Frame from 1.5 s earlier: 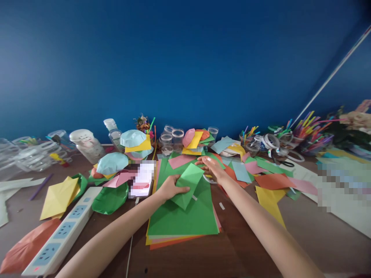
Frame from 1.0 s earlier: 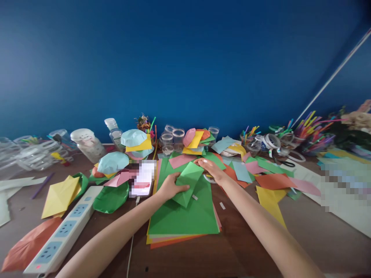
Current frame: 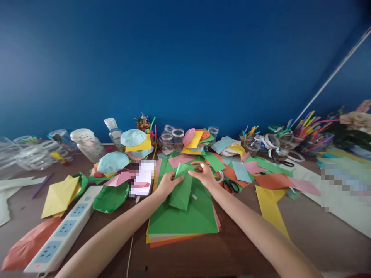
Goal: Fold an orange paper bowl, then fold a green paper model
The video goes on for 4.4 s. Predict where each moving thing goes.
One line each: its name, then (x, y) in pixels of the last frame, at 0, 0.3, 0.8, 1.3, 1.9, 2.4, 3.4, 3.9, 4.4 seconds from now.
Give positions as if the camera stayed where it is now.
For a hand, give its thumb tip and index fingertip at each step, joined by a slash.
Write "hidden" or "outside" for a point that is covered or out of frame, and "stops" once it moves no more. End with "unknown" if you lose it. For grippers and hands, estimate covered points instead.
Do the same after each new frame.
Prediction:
left hand: (186, 177)/(185, 176) (184, 174)/(185, 175) (184, 175)/(184, 177) (183, 174)/(183, 177) (184, 175)/(182, 178) (183, 174)/(183, 177) (180, 172)/(181, 176) (178, 170)/(178, 176) (180, 171)/(179, 179)
right hand: (189, 172)/(192, 165) (188, 174)/(191, 167) (189, 171)/(192, 166) (189, 171)/(192, 167) (189, 171)/(192, 167) (195, 165)/(195, 164) (194, 167)/(196, 163) (191, 170)/(193, 167) (194, 167)/(196, 164)

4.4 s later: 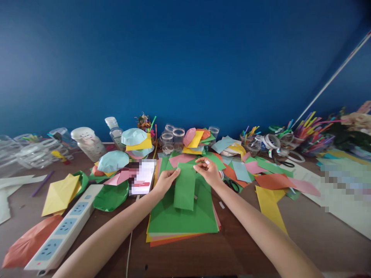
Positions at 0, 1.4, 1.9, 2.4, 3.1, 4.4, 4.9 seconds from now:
left hand: (181, 171)/(179, 179) (187, 178)/(184, 173) (187, 179)/(187, 175) (187, 179)/(187, 176) (187, 180)/(187, 176) (187, 179)/(187, 177) (184, 175)/(184, 176)
right hand: (195, 166)/(196, 163) (189, 174)/(190, 169) (190, 172)/(191, 167) stops

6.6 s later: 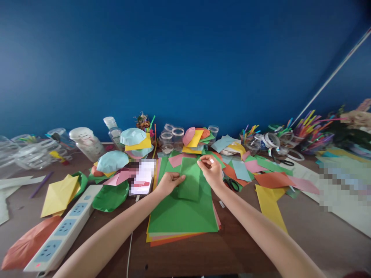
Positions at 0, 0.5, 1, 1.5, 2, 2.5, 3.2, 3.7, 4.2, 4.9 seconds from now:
folded green paper: (189, 179) (186, 173) (187, 169) (188, 164) (183, 166) (184, 167) (191, 174) (197, 188) (194, 185) (194, 180)
left hand: (187, 177)/(179, 185) (183, 173)/(181, 180) (185, 176)/(180, 183) (187, 176)/(185, 166) (186, 177)/(189, 170) (174, 169)/(175, 168) (177, 173)/(179, 170) (185, 176)/(192, 176) (190, 183)/(188, 177) (189, 183)/(189, 181)
right hand: (199, 161)/(201, 160) (195, 165)/(197, 161) (195, 165)/(198, 161) (192, 169)/(193, 163) (188, 175)/(191, 166) (198, 163)/(201, 156) (202, 164)/(202, 156) (198, 167)/(195, 164) (198, 167)/(197, 161) unknown

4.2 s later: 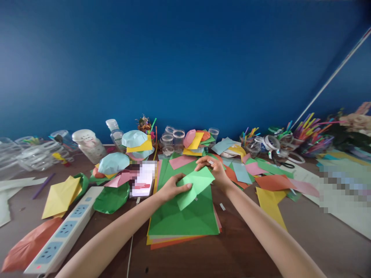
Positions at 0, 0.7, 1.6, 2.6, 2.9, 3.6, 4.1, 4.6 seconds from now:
folded green paper: (195, 187) (195, 182) (187, 201) (180, 192) stops
left hand: (191, 185)/(189, 179) (190, 185)/(190, 183) (194, 192)/(193, 184) (187, 179)/(185, 178) stops

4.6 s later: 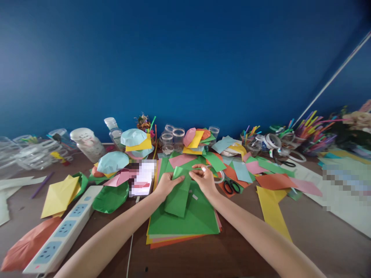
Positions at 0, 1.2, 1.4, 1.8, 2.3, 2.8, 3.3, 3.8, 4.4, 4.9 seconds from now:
folded green paper: (179, 192) (187, 186) (188, 185) (187, 179) (184, 172) (181, 166) (178, 165) (177, 165) (179, 162) (183, 164)
left hand: (185, 176)/(184, 180) (182, 172)/(181, 180) (185, 176)/(181, 184) (188, 182)/(187, 184) (187, 180)/(185, 181) (185, 176)/(183, 177) (182, 173)/(180, 174) (182, 173)/(180, 174) (180, 171)/(176, 176) (183, 173)/(179, 178)
right hand: (190, 172)/(194, 169) (196, 167)/(198, 164) (198, 165)/(201, 162) (200, 162)/(204, 159) (192, 169)/(197, 164) (191, 171)/(194, 166) (189, 173)/(191, 170) (188, 177)/(190, 172) (190, 175)/(192, 170) (192, 171)/(194, 166)

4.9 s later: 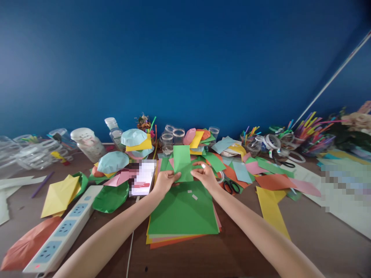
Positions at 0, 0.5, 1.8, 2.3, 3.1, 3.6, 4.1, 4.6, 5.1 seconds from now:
folded green paper: (183, 164) (188, 175) (191, 172) (194, 167) (190, 169) (191, 168) (190, 166) (187, 168) (185, 171)
left hand: (183, 174)/(179, 178) (183, 174)/(184, 179) (185, 176)/(183, 179) (186, 178)/(185, 183) (183, 174)/(176, 184) (182, 174)/(180, 180) (180, 172)/(182, 178) (180, 171)/(182, 173) (178, 170)/(178, 172)
right hand: (192, 171)/(194, 166) (194, 169)/(198, 165) (197, 166)/(199, 164) (200, 163)/(204, 161) (202, 161)/(203, 160) (200, 163)/(202, 160) (199, 165)/(200, 160) (196, 169)/(198, 163) (195, 171)/(196, 165)

